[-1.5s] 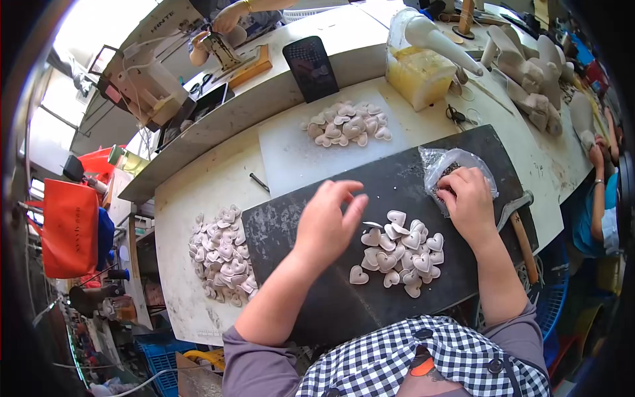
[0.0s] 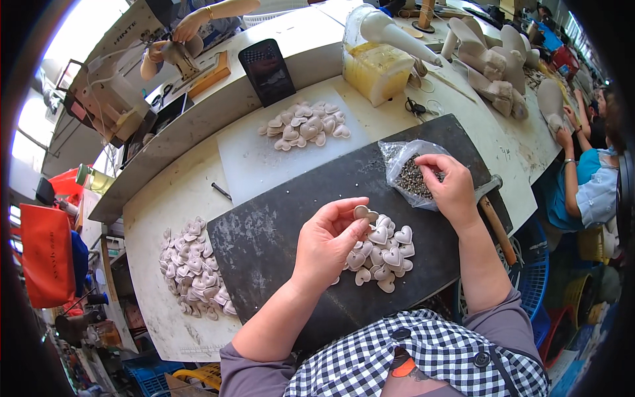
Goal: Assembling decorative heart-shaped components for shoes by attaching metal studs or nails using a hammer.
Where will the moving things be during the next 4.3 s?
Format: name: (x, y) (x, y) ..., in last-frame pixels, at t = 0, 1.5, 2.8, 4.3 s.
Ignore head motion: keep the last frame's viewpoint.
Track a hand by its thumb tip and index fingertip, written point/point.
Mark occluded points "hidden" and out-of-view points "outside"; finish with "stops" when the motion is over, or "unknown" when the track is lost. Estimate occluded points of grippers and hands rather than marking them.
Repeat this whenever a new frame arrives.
pale pink heart ornament: (365, 213) (377, 236) hidden hidden
pale pink heart ornament: hidden hidden (281, 161) (374, 221)
left hand: (365, 221)/(364, 203) (378, 243)/(374, 237) (288, 166)/(284, 156) (378, 230)/(374, 223)
right hand: (423, 169)/(422, 161) (387, 237)/(395, 224) (409, 177)/(411, 174) (383, 227)/(389, 219)

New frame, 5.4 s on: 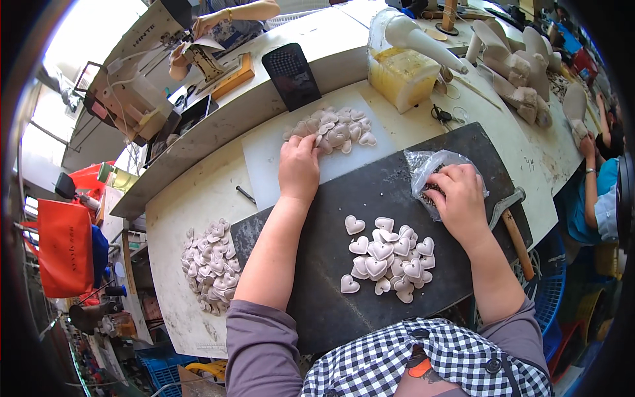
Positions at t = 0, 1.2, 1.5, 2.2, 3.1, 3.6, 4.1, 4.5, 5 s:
pale pink heart ornament: hidden (386, 197) (396, 208) (401, 225) (385, 248) hidden hidden hidden hidden
pale pink heart ornament: hidden hidden hidden hidden hidden (343, 146) (398, 215) (401, 219) (392, 236)
left hand: (316, 146)/(314, 134) (382, 202)/(385, 195) (396, 215)/(397, 205) (403, 237)/(400, 228) (338, 156)/(332, 151) (347, 145)/(339, 146) (402, 225)/(398, 213) (402, 230)/(401, 218) (390, 239)/(391, 231)
right hand: (433, 186)/(438, 183) (445, 179)/(448, 175) (409, 214)/(413, 207) (409, 230)/(415, 224) (395, 253)/(398, 249) (429, 190)/(431, 185) (413, 222)/(416, 215) (412, 220)/(416, 215) (408, 236)/(416, 228)

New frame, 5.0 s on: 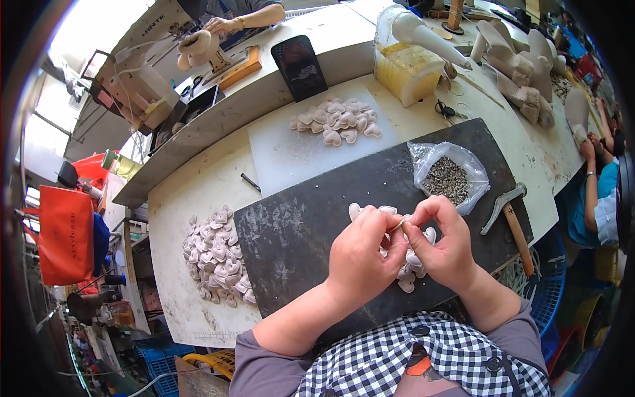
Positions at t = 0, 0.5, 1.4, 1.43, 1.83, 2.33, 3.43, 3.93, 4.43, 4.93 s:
pale pink heart ornament: hidden hidden (403, 201) (403, 202) (410, 206) (411, 208) (414, 211) (415, 218) hidden hidden
left hand: (394, 228)/(395, 220) (332, 147)/(335, 135) (406, 207)/(402, 195) (408, 208)/(404, 197) (412, 216)/(409, 202) (412, 218)/(412, 205) (418, 222)/(417, 209) (416, 223)/(413, 216) (372, 237)/(359, 232) (328, 134)/(320, 131)
right hand: (411, 225)/(419, 218) (436, 179)/(441, 175) (426, 199)/(430, 191) (422, 202)/(426, 194) (421, 204)/(427, 198) (424, 213)/(428, 204) (426, 209)/(431, 206) (423, 222)/(431, 210) (435, 184)/(441, 177) (443, 178)/(444, 172)

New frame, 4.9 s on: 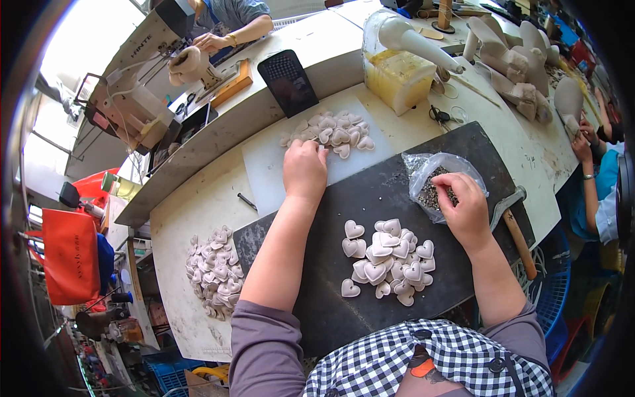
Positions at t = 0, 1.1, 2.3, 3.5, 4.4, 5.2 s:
pale pink heart ornament: (321, 148) (396, 223) (395, 237) (386, 254) (381, 258) hidden
pale pink heart ornament: hidden hidden hidden hidden (377, 190) (402, 218)
left hand: (323, 148)/(314, 145) (398, 232)/(396, 219) (397, 244)/(394, 234) (370, 226)/(361, 219) (375, 197)/(374, 183) (406, 229)/(402, 217)
right hand: (440, 187)/(441, 182) (408, 228)/(412, 219) (407, 242)/(413, 231) (400, 251)/(398, 240) (437, 185)/(440, 180) (414, 218)/(418, 213)

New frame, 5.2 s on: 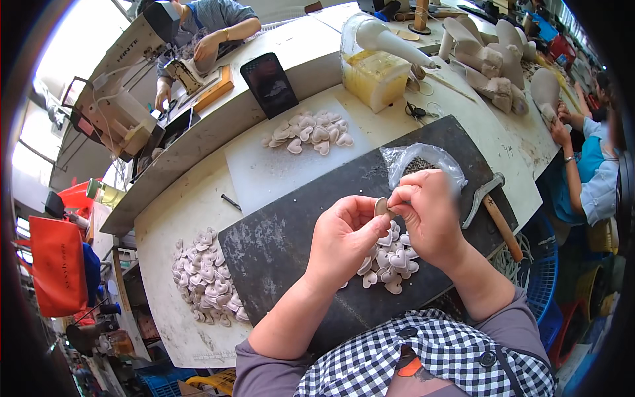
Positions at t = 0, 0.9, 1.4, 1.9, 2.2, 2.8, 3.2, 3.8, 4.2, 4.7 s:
pale pink heart ornament: (382, 207) (365, 224) (365, 236) hidden hidden hidden hidden hidden hidden hidden
pale pink heart ornament: hidden hidden hidden (292, 147) (298, 150) (373, 196) (378, 193) (382, 195) (385, 200) (387, 211)
left hand: (387, 217)/(382, 207) (365, 231)/(364, 225) (369, 242)/(362, 234) (296, 151)/(290, 149) (305, 155)/(294, 150) (377, 197)/(377, 186) (380, 198)/(378, 188) (386, 201)/(379, 191) (391, 208)/(386, 198) (390, 216)/(386, 211)
right hand: (394, 206)/(397, 200) (380, 227)/(383, 218) (376, 245)/(380, 225) (405, 190)/(407, 183) (403, 189)/(407, 183) (415, 176)/(421, 175) (425, 169)/(425, 167) (397, 201)/(398, 191) (398, 201)/(403, 195) (396, 211)/(403, 195)

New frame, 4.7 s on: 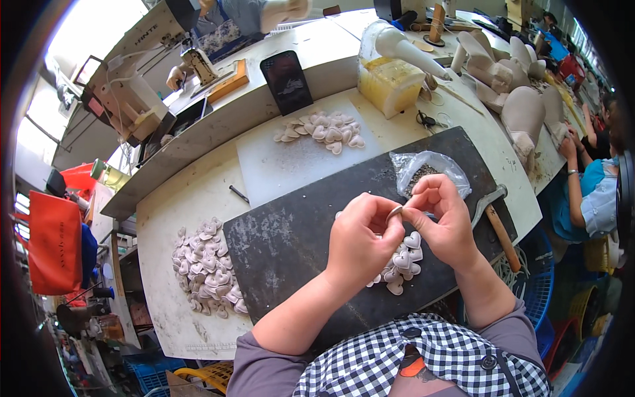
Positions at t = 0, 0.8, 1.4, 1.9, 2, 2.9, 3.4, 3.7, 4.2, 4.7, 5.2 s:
pile of pale pink studded hearts: (400, 259) (400, 259) (400, 259) (400, 259) (400, 259) (400, 259) (400, 259) (400, 259) (346, 240) (331, 238) (331, 236)
pale pink heart ornament: hidden (293, 135) (356, 177) (381, 200) (383, 200) (386, 209) (388, 222) (356, 240) hidden hidden hidden
left hand: (398, 216)/(395, 211) (295, 137)/(285, 136) (352, 182)/(352, 171) (383, 208)/(380, 197) (385, 209)/(382, 198) (388, 215)/(386, 208) (388, 228)/(383, 223) (354, 244)/(354, 238) (343, 262)/(337, 232) (233, 184)/(220, 179) (234, 189)/(224, 182)
right hand: (404, 212)/(412, 197) (417, 188)/(421, 185) (420, 189)/(423, 185) (390, 207)/(395, 199) (391, 207)/(397, 200) (395, 213)/(402, 208) (397, 225)/(406, 208) (394, 244)/(393, 225) (354, 271)/(348, 226) (356, 232)/(354, 215) (367, 221)/(367, 214)

